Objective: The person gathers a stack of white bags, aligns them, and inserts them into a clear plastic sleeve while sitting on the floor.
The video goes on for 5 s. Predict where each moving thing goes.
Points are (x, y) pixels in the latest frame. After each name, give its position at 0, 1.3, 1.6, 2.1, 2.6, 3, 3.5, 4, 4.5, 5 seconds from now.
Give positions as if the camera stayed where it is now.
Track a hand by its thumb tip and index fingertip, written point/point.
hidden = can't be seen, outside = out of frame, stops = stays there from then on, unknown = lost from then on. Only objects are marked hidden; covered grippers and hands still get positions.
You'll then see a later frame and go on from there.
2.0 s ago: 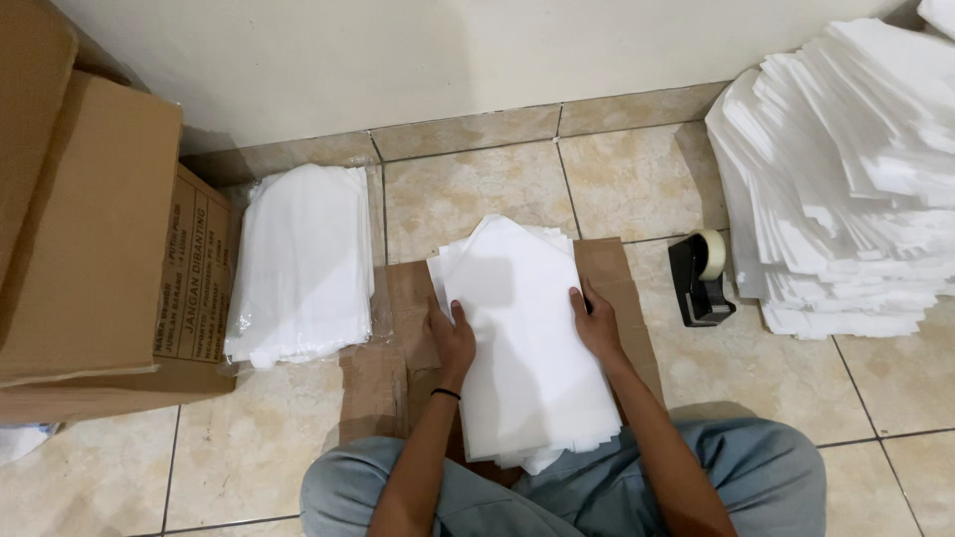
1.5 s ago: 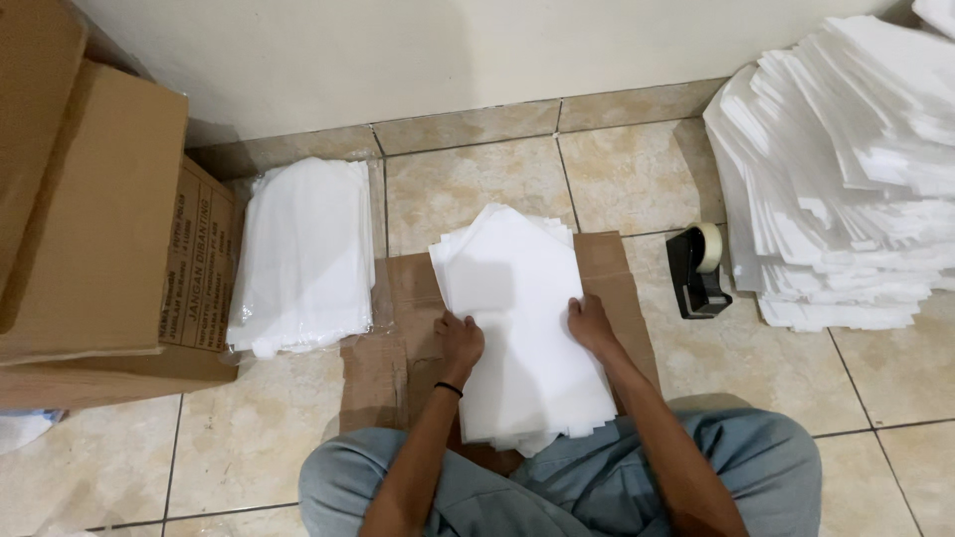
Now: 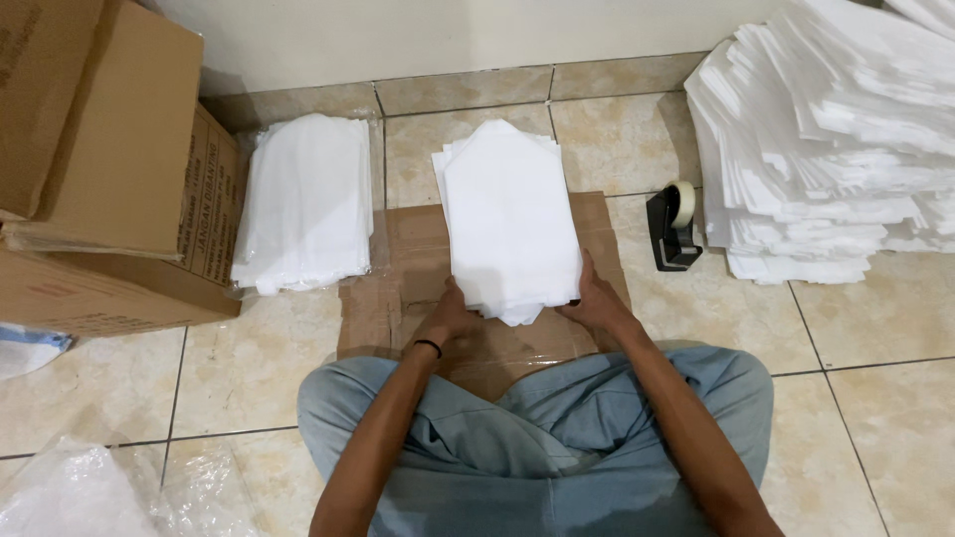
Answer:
left hand: (481, 316)/(453, 274) (476, 266)/(462, 277) (466, 262)/(464, 271) (473, 268)/(462, 274) (457, 290)/(444, 260) (426, 215)/(414, 205) (442, 155)/(435, 146) (437, 152)/(430, 141) (434, 228)/(426, 223) (471, 274)/(459, 266)
right hand: (552, 309)/(582, 248) (525, 322)/(521, 312) (529, 325)/(527, 314) (522, 326)/(527, 311) (563, 306)/(571, 265) (581, 206)/(586, 196) (559, 151)/(558, 142) (558, 148)/(557, 138) (604, 208)/(602, 203) (586, 250)/(588, 239)

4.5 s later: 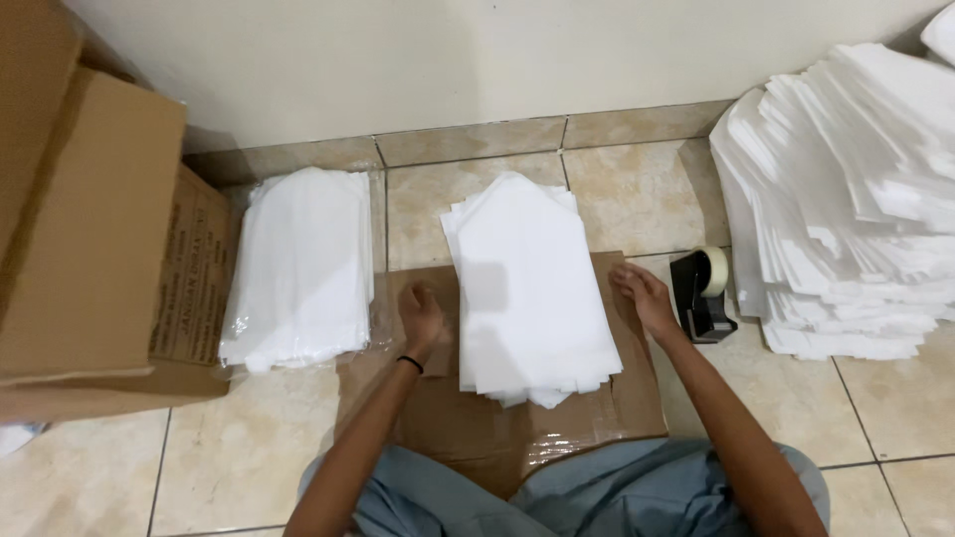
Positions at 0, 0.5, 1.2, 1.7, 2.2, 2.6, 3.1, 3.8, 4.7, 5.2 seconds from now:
clear plastic sleeve: hidden hidden hidden hidden outside (281, 435) (594, 225) (553, 308) (550, 323) (550, 328)
left hand: (435, 287)/(426, 280) (477, 347)/(463, 333) outside outside outside outside (520, 287)/(547, 274) (465, 354)/(490, 334) (472, 342)/(450, 341) (465, 341)/(464, 350)
right hand: (626, 270)/(622, 261) (608, 325)/(608, 307) (228, 439)/(227, 383) outside outside (386, 317)/(374, 295) (625, 332)/(633, 305) (645, 352)/(636, 357) (636, 377)/(638, 378) (648, 376)/(644, 369)

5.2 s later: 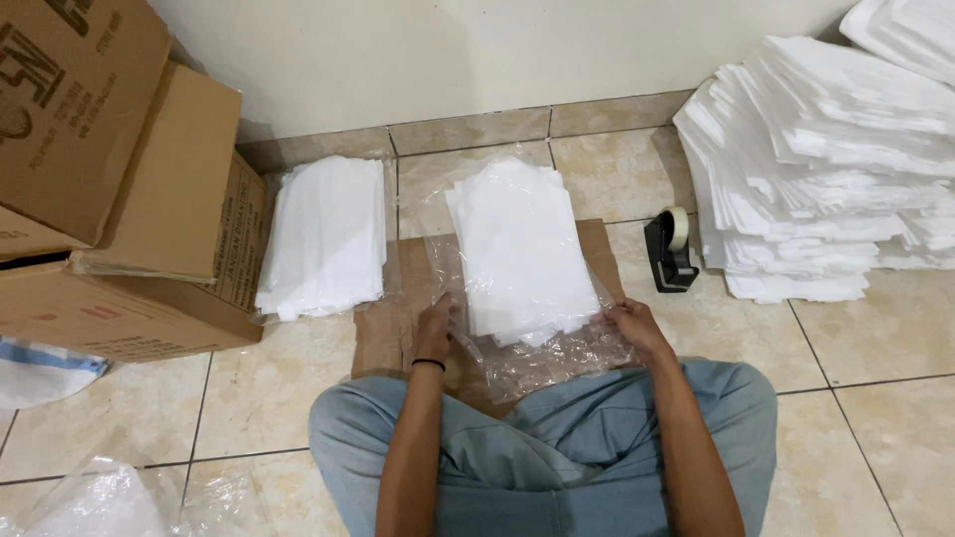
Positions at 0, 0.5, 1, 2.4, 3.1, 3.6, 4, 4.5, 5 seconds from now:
clear plastic sleeve: (522, 277) (527, 291) (503, 289) (534, 275) (501, 267) (479, 258) (468, 264) (407, 272) (389, 263)
left hand: (451, 290)/(452, 303) (424, 278)/(432, 283) (411, 290)/(421, 284) (392, 283)/(397, 287) (486, 330)/(473, 300) (471, 307)/(449, 291) (447, 279)/(452, 278) (373, 264)/(346, 291) (451, 325)/(447, 299)
right hand: (605, 312)/(602, 309) (627, 312)/(622, 304) (657, 275)/(638, 289) (664, 292)/(667, 292) (589, 289)/(600, 287) (588, 290)/(585, 292) (559, 316)/(559, 299) (512, 302)/(504, 278) (518, 293)/(519, 270)

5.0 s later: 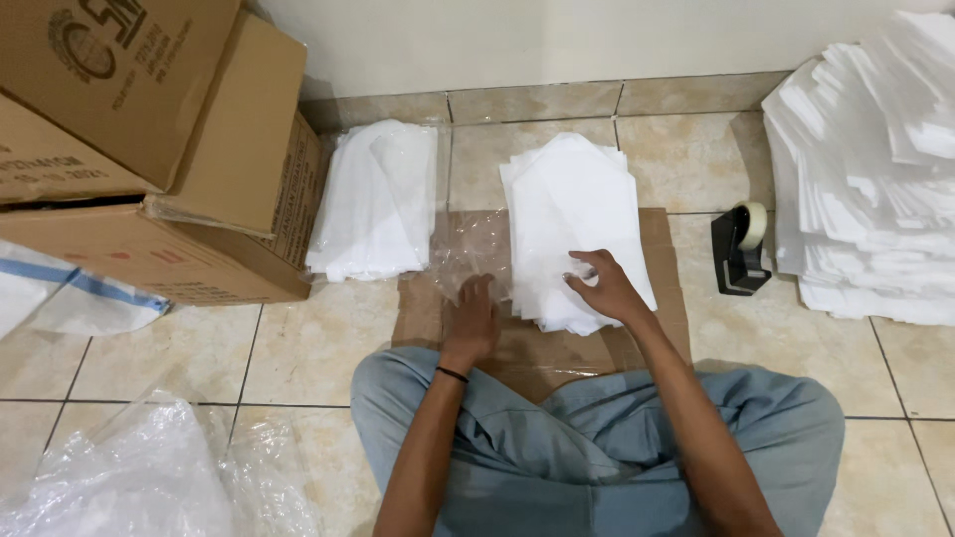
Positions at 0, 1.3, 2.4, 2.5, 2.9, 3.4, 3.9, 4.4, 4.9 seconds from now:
stack of white bags: (575, 233) (575, 233) (577, 229) (579, 227) (574, 232) (575, 242) (585, 213) (611, 212) (634, 208)
clear plastic sleeve: (436, 236) (425, 228) (422, 214) stops
left hand: (493, 305)/(492, 277) (452, 297)/(449, 282) (537, 252)/(525, 251) (540, 250)/(531, 248) (538, 253)/(526, 251) (555, 244)/(519, 242) (572, 246)/(557, 240) (631, 288)/(614, 241) (569, 258)/(564, 241)
right hand: (568, 279)/(570, 254) (637, 268)/(638, 250) (604, 227)/(631, 233) (603, 229)/(627, 234) (592, 231)/(626, 227) (591, 252)/(616, 245) (588, 235)/(604, 231) (598, 223)/(610, 226) (616, 221)/(640, 208)

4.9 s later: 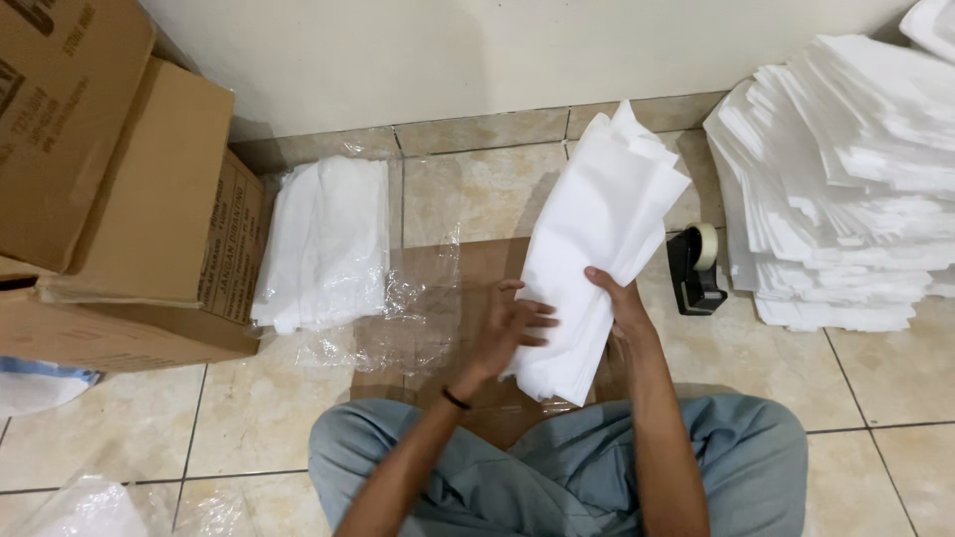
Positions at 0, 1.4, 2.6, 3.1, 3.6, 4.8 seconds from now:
stack of white bags: (589, 254) (563, 315) (563, 288) (569, 285) (541, 269) (535, 284)
clear plastic sleeve: (373, 261) (398, 248) (529, 270) (568, 306) (534, 269) (540, 288)
left hand: (529, 305)/(523, 285) (459, 228)/(453, 228) (623, 426)/(621, 420) (685, 503)/(693, 453) (588, 393)/(599, 390) (561, 394)/(575, 385)
right hand: (574, 264)/(597, 245) (578, 361)/(578, 296) (551, 324)/(596, 281) (559, 310)/(601, 267) (503, 265)/(571, 240) (558, 267)/(553, 227)

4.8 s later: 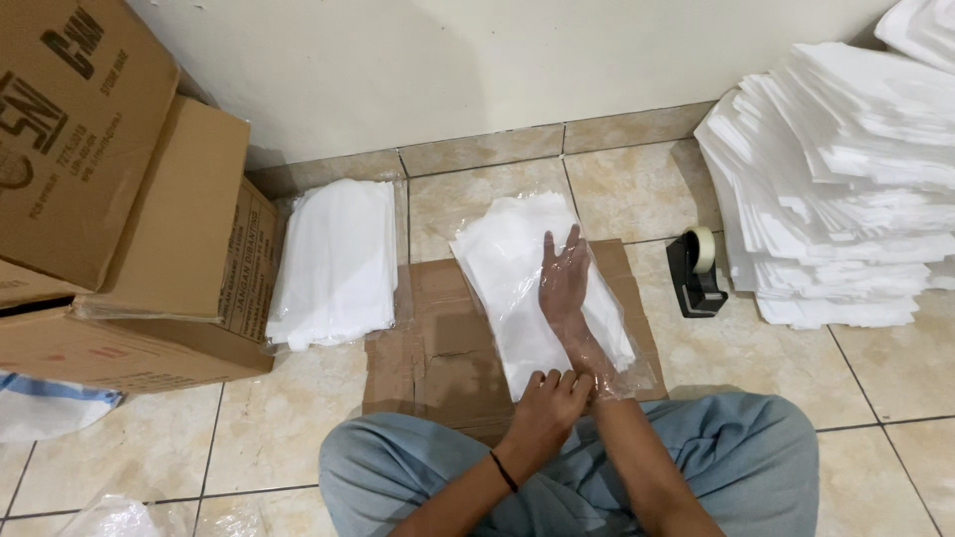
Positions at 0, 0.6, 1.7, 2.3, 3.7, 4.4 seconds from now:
stack of white bags: (537, 292) (545, 302) (535, 291) (536, 287) (520, 299) (522, 272)
clear plastic sleeve: (540, 294) (546, 304) (538, 297) (539, 293) (521, 304) (522, 284)
left hand: (564, 395)/(578, 385) (521, 406)/(527, 374) (517, 397)/(477, 364) (506, 399)/(485, 368) (459, 412)/(471, 408) (459, 390)/(470, 369)
right hand: (558, 275)/(551, 236) (530, 371)/(541, 320) (553, 385)/(551, 343) (549, 398)/(552, 360) (622, 409)/(583, 378) (595, 397)/(580, 368)

